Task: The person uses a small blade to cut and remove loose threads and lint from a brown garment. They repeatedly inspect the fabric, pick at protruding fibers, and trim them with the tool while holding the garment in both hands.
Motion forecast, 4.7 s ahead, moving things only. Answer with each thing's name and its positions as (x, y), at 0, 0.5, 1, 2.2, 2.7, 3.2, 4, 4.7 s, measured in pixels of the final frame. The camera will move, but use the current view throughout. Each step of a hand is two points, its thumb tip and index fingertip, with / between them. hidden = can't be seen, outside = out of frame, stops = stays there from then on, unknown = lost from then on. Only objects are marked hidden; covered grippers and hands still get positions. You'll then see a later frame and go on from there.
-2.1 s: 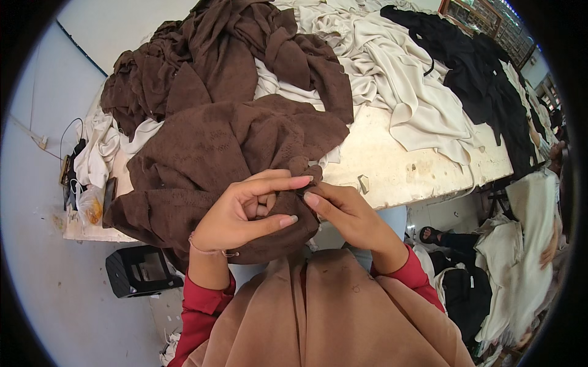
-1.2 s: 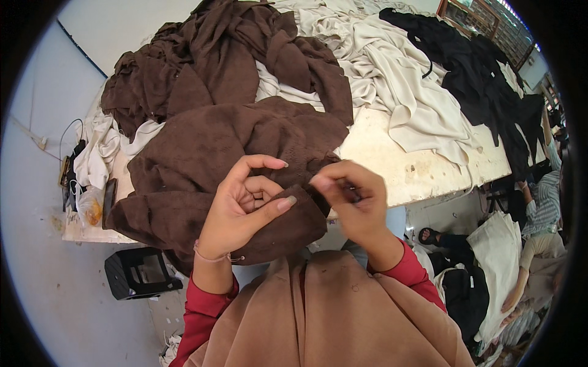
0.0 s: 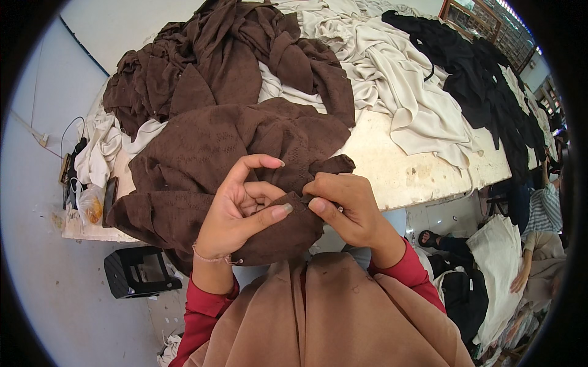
small dark thread snips: (310, 198) (323, 199) (327, 206) (361, 184) (356, 167) (370, 219) (323, 194) (321, 198)
left hand: (283, 211)/(274, 162) (286, 227)/(291, 221) (292, 238)/(296, 232) (288, 179)/(293, 163) (315, 193)/(317, 190) (311, 183)/(308, 187) (305, 181)/(307, 184) (304, 180)/(309, 183)
right hand: (306, 205)/(307, 198) (323, 205)/(322, 201) (322, 215)/(329, 205) (335, 197)/(328, 181) (330, 166)/(337, 144) (336, 221)/(343, 216) (312, 202)/(325, 185) (311, 208)/(322, 192)

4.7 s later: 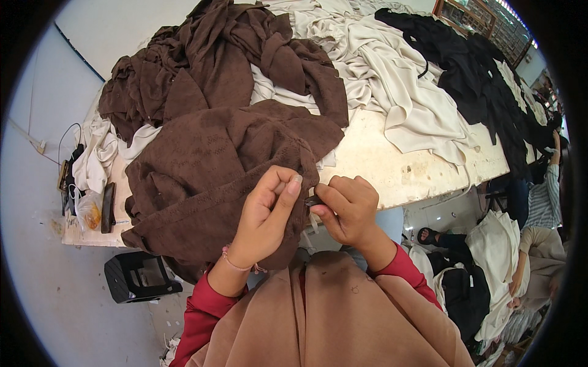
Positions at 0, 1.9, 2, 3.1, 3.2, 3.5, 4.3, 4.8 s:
small dark thread snips: (314, 199) (336, 198) (336, 198) (308, 195) (308, 195) (342, 176) (329, 180) (315, 182)
left hand: (296, 182)/(301, 185) (296, 192)/(297, 191) (297, 190)/(298, 190) (289, 188)/(298, 192) (289, 189)/(298, 192) (292, 188)/(296, 191) (300, 190)/(296, 184) (303, 191)/(299, 178)
right hand: (304, 210)/(315, 193) (311, 198)/(313, 190) (309, 200)/(309, 195) (307, 206)/(307, 190) (307, 206)/(308, 191) (318, 179)/(317, 154) (318, 183)/(327, 171) (311, 187)/(325, 182)

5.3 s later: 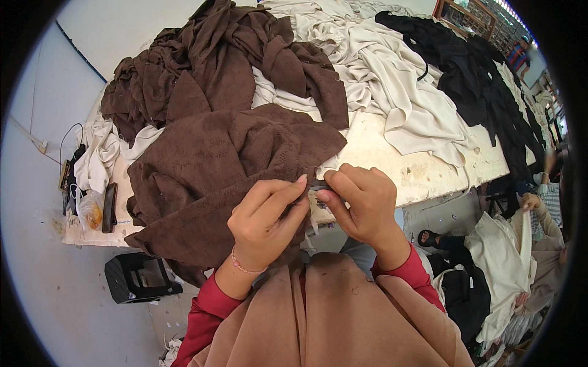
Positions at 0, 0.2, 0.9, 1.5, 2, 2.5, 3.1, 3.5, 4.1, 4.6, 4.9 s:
brown garment: (230, 178) (229, 178) (174, 205) (286, 162) (260, 184) (250, 186) (273, 187) (275, 191) (290, 189) (266, 192) (250, 194)
small dark thread snips: (319, 185) (318, 184) hidden hidden (304, 149) (378, 167) (435, 138) (430, 142) (409, 157) (365, 173) (364, 159)
left hand: (301, 194)/(302, 181) (301, 193)/(301, 179) (114, 166)/(120, 160) (137, 122)/(145, 107) (133, 160)/(132, 144) (94, 160)/(101, 150) (128, 150)/(131, 147) (137, 167)/(137, 165) (218, 148)/(197, 126) (153, 182)/(179, 149) (136, 191)/(157, 161)
right hand: (314, 194)/(329, 185) (317, 192)/(330, 182) (263, 170)/(254, 152) (508, 47)/(501, 33) (268, 148)/(253, 130) (360, 180)/(363, 169) (416, 140)/(421, 144) (409, 139)/(410, 147) (380, 155)/(377, 157) (338, 187)/(344, 174) (345, 163)/(346, 155)

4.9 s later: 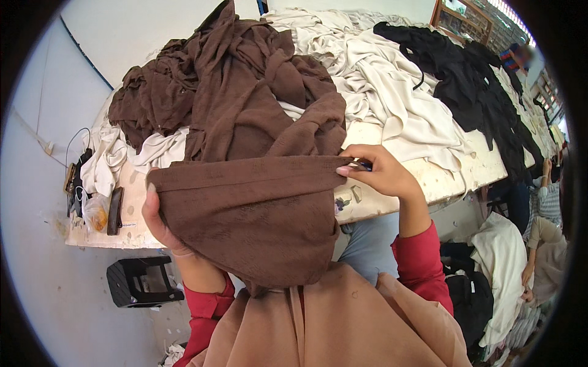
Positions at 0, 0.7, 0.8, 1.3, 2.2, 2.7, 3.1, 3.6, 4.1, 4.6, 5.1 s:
brown garment: (253, 197) (256, 197) (261, 197) (270, 211) (272, 217) (272, 218) (272, 220) (272, 220) (278, 202) stops
small dark thread snips: (359, 165) (374, 144) (369, 142) (335, 150) (310, 187) (306, 184) (325, 177) (348, 169) (369, 161) (358, 168) (366, 194)
left hand: (146, 191)/(166, 164) (164, 185)/(160, 183) (181, 188)/(172, 180) (301, 201)/(311, 168) (300, 210)/(312, 164) (300, 209)/(310, 164) (301, 210)/(311, 163) (302, 208)/(312, 163) (277, 179)/(291, 147) (268, 163)/(271, 141) (255, 157)/(261, 137)
right hand: (341, 169)/(343, 162) (349, 152)/(348, 152) (347, 148)/(344, 148) (316, 156)/(307, 142) (319, 187)/(326, 206) (313, 184)/(321, 200) (314, 184)/(321, 204) (314, 185)/(321, 206) (341, 159)/(341, 146) (330, 176)/(338, 162) (349, 198)/(348, 190)

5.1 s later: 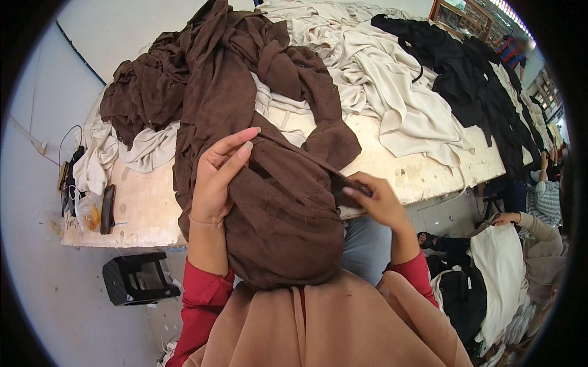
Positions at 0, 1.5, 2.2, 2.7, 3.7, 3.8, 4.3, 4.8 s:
brown garment: (271, 200) (274, 197) (272, 179) (269, 176) (267, 178) (267, 178) (266, 178) (271, 186)
small dark thread snips: (363, 190) (348, 207) (357, 182) (338, 183) (340, 197) (340, 196) (336, 197) (345, 209)
left hand: (247, 153)/(253, 132) (274, 153)/(278, 134) (325, 212)/(330, 191) (324, 208)/(339, 169) (324, 209)/(340, 167) (324, 208)/(340, 167) (325, 209)/(339, 167) (305, 192)/(316, 142)
right hand: (345, 194)/(344, 185) (328, 206)/(327, 187) (339, 183)/(337, 173) (340, 194)/(349, 188) (340, 204)/(353, 198) (340, 203)/(355, 197) (339, 203)/(352, 200) (335, 211)/(327, 196)

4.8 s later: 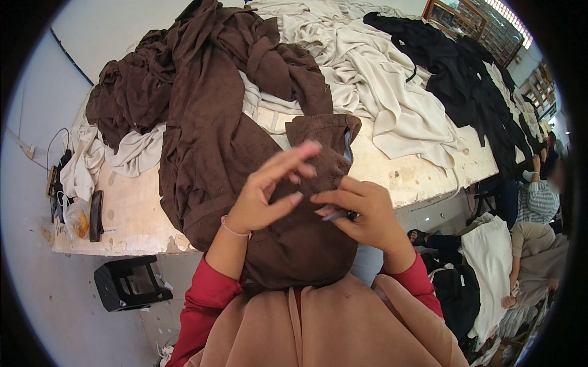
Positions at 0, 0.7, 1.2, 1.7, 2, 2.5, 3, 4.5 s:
brown garment: (262, 193) (279, 200) (266, 189) (274, 199) (273, 199) (270, 200) (268, 202) (267, 207)
small dark thread snips: (339, 216) (362, 161) (367, 145) (352, 151) (352, 183) (335, 177) (333, 192) (329, 177)
left hand: (297, 198)/(308, 147) (291, 162)/(286, 152) (179, 143)/(183, 132) (287, 168)/(295, 167) (288, 165)/(296, 164) (288, 165)/(295, 167) (288, 166)/(295, 168) (282, 165)/(294, 166)
right hand: (328, 217)/(321, 202) (337, 148)/(322, 133) (336, 149)/(334, 142) (317, 151)/(317, 138) (318, 181)/(313, 164) (324, 188)/(332, 168) (323, 202)/(325, 184) (323, 188)/(324, 172)

